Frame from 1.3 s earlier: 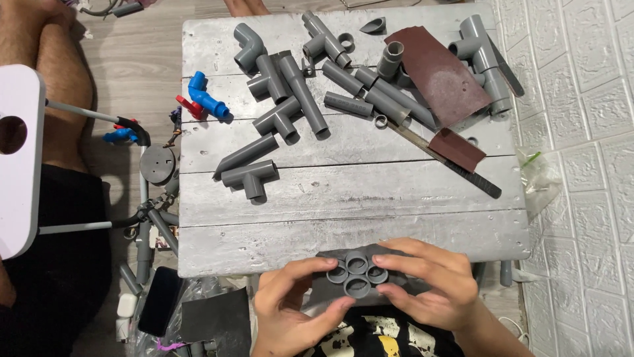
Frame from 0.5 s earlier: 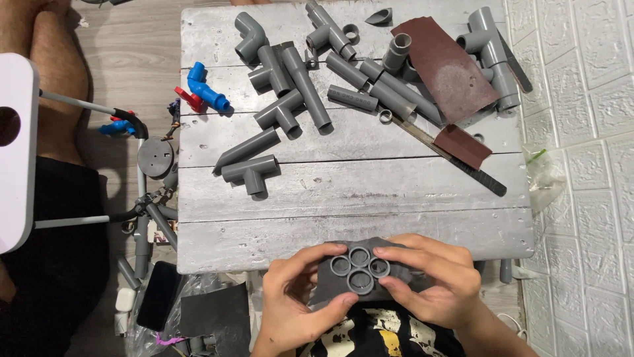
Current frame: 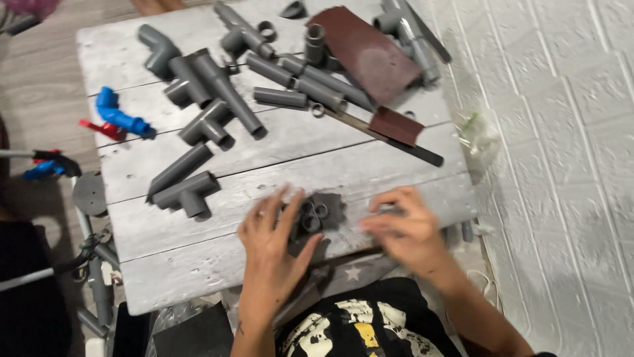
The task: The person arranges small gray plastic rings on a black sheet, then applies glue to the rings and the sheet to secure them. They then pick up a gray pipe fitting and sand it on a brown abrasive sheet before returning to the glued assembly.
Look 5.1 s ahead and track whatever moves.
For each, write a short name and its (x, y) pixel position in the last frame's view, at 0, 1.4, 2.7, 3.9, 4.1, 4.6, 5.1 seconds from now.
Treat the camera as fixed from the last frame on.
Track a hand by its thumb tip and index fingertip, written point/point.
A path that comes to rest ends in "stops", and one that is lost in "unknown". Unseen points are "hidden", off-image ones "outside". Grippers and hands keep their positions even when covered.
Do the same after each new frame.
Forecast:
cluster of gray plastic rings: (313, 214) (306, 214) (305, 214) (309, 224) (313, 243) (313, 252) (310, 245)
torn black sheet: (319, 213) (307, 217) (305, 215) (308, 214) (316, 230) (317, 240) (312, 234)
white glue bottle: hidden (495, 234) (341, 217) (349, 206) (367, 201) (375, 194) (378, 194)
left hand: (323, 237)/(302, 192) (313, 224)/(295, 203) (316, 239)/(292, 197) (318, 237)/(298, 212) (323, 268)/(305, 227) (321, 279)/(306, 238) (318, 269)/(302, 231)
right hand: (365, 232)/(361, 228) (492, 234)/(502, 233) (343, 229)/(348, 213) (352, 209)/(365, 198) (368, 201)/(380, 193) (378, 196)/(386, 185) (381, 195)/(389, 185)

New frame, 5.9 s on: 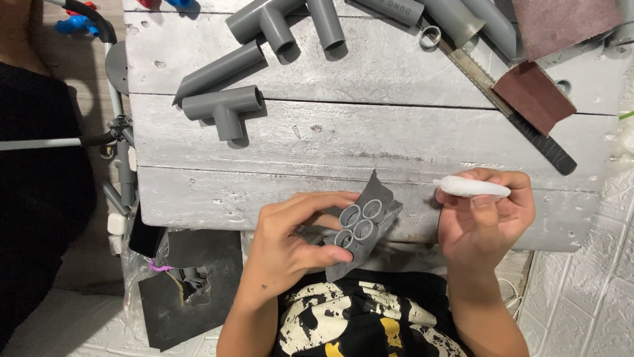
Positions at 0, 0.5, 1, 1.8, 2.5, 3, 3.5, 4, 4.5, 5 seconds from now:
cluster of gray plastic rings: (358, 222) (343, 214) (365, 230) (382, 238) (382, 235) (383, 230) (383, 229) (383, 228) (385, 239) (393, 255)
torn black sheet: (367, 220) (357, 219) (379, 217) (392, 228) (392, 225) (392, 222) (391, 221) (392, 221) (397, 233) (403, 240)
white glue bottle: (473, 187) (485, 187) (450, 277) (425, 289) (429, 280) (429, 275) (432, 274) (433, 273) (444, 277) (443, 298)
left hand: (354, 263)/(350, 206) (347, 250)/(334, 198) (369, 276)/(369, 188) (404, 282)/(372, 206) (409, 276)/(372, 201) (409, 272)/(371, 199) (410, 272)/(371, 199) (409, 272)/(372, 197) (411, 286)/(377, 208) (414, 287)/(389, 230)
right hand: (479, 193)/(495, 181) (493, 198)/(508, 180) (449, 283)/(481, 271) (420, 283)/(436, 284) (413, 291)/(438, 276) (421, 277)/(444, 273) (421, 275)/(441, 271) (424, 273)/(448, 269) (442, 264)/(466, 276) (439, 304)/(460, 301)

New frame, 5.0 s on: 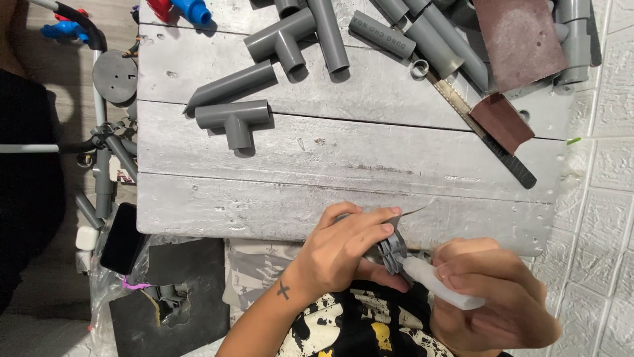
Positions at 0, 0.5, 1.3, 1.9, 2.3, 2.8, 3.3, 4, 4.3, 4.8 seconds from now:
cluster of gray plastic rings: (390, 252) (394, 257) (392, 245) (385, 237) (381, 233) (378, 231) (381, 245) (394, 262) (392, 260) (389, 256)
torn black sheet: (398, 238) (400, 240) (400, 233) (394, 228) (389, 225) (384, 224) (387, 236) (411, 247) (420, 248) (421, 253)
white glue bottle: (441, 284) (444, 289) (473, 277) (464, 273) (463, 267) (461, 264) (457, 262) (449, 278) (447, 281) (447, 288)
left hand: (407, 283)/(389, 227) (407, 283)/(395, 235) (406, 276)/(392, 220) (395, 252)/(390, 217) (388, 250)/(378, 210) (387, 250)/(371, 208) (384, 266)/(377, 229) (391, 265)/(383, 254) (399, 270)/(382, 268) (392, 267)/(393, 273)
right hand: (437, 289)/(456, 284) (432, 297)/(449, 287) (491, 279)/(496, 272) (475, 278)/(488, 269) (474, 277)/(487, 258) (466, 274)/(485, 258) (448, 263)/(473, 251) (441, 280)/(454, 268) (441, 285)/(450, 271) (444, 297)/(455, 282)

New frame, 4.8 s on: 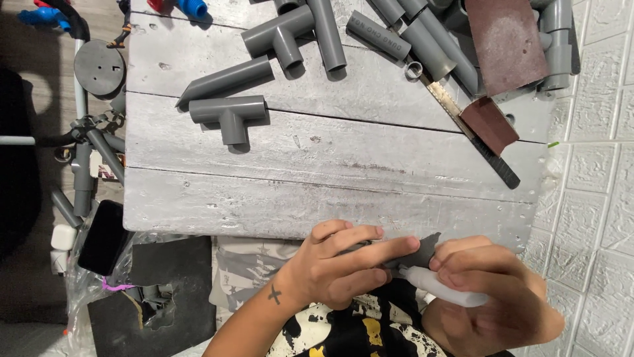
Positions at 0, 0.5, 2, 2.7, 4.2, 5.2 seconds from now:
cluster of gray plastic rings: (387, 255) (383, 252) (369, 230) (342, 197) (348, 194) (305, 187)
torn black sheet: (418, 253) (402, 241) (369, 223) (343, 194) (346, 191) (307, 181)
white glue bottle: (444, 287) (458, 274) (462, 225) (546, 190) (611, 143) (611, 143)
left hand: (390, 266)/(390, 273) (389, 256)/(375, 242) (364, 262)/(359, 211) (344, 221)/(340, 167) (259, 198)/(257, 203) (275, 200)/(271, 184)
right hand: (441, 295)/(452, 280) (455, 270)/(471, 259) (473, 226)/(487, 207) (515, 190)/(539, 177) (569, 188)/(588, 190) (378, 204)/(371, 193)

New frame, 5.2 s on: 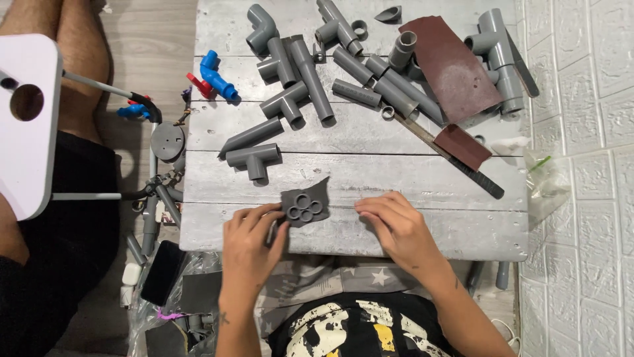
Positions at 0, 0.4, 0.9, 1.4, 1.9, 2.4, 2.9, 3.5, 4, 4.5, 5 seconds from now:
cluster of gray plastic rings: (304, 207) (234, 223) stops
torn black sheet: (305, 203) (234, 221) stops
large brown sandpaper sheet: (451, 69) (451, 69) (451, 69) (444, 64) (449, 143) (345, 198) (342, 195) stops
small gray plastic ring: (387, 113) (387, 113) (387, 113) (387, 113) (387, 113) (387, 113) (406, 114) (430, 114) (466, 97) stops
left hand: (286, 225)/(282, 212) (199, 235)/(194, 224) (354, 222)/(343, 182) (333, 241)/(340, 225) (288, 246)/(290, 253) (359, 236)/(359, 207) (354, 234)/(353, 205) stops
right hand: (364, 219)/(357, 210) (386, 227)/(366, 210) (439, 242)/(383, 209) (445, 112)/(447, 93) (444, 149)/(448, 166) (394, 161)/(385, 140) (390, 116)/(383, 108) (430, 116)/(429, 108) (500, 98)/(490, 85) (491, 97)/(488, 91) (496, 96)/(491, 97)

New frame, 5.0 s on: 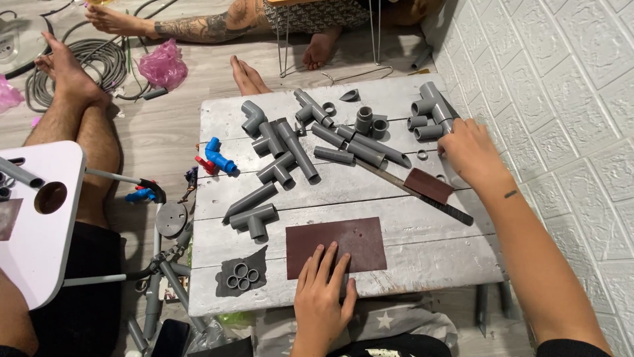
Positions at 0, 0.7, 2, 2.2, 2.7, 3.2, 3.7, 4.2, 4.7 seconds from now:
small gray pipe piece: (442, 152) (362, 245) (356, 241) (371, 238) hidden hidden hidden (405, 138) (405, 138)
gray PVC tee fitting: (276, 169) (276, 169) (276, 169) (276, 169) (276, 169) (276, 169) (282, 167) (315, 210) (333, 284)
gray pipe with slanted tip: (383, 151) (383, 151) (383, 151) (383, 151) (383, 151) (383, 151) (378, 150) (370, 216) (385, 291)
left hand: (351, 281)/(346, 256) (350, 279)/(339, 250) (348, 281)/(339, 253) (347, 281)/(338, 252) (318, 252)/(313, 275) (251, 163)/(251, 161) (296, 181)/(271, 176) (326, 231)/(319, 208) (342, 283)/(346, 288)
right hand: (448, 152)/(445, 153) (369, 259)/(362, 251) (361, 254)/(354, 247) (374, 254)/(366, 245) (401, 173)/(387, 170) (462, 149)/(398, 147) (392, 159)/(391, 150) (382, 224)/(372, 202) (392, 286)/(374, 272)

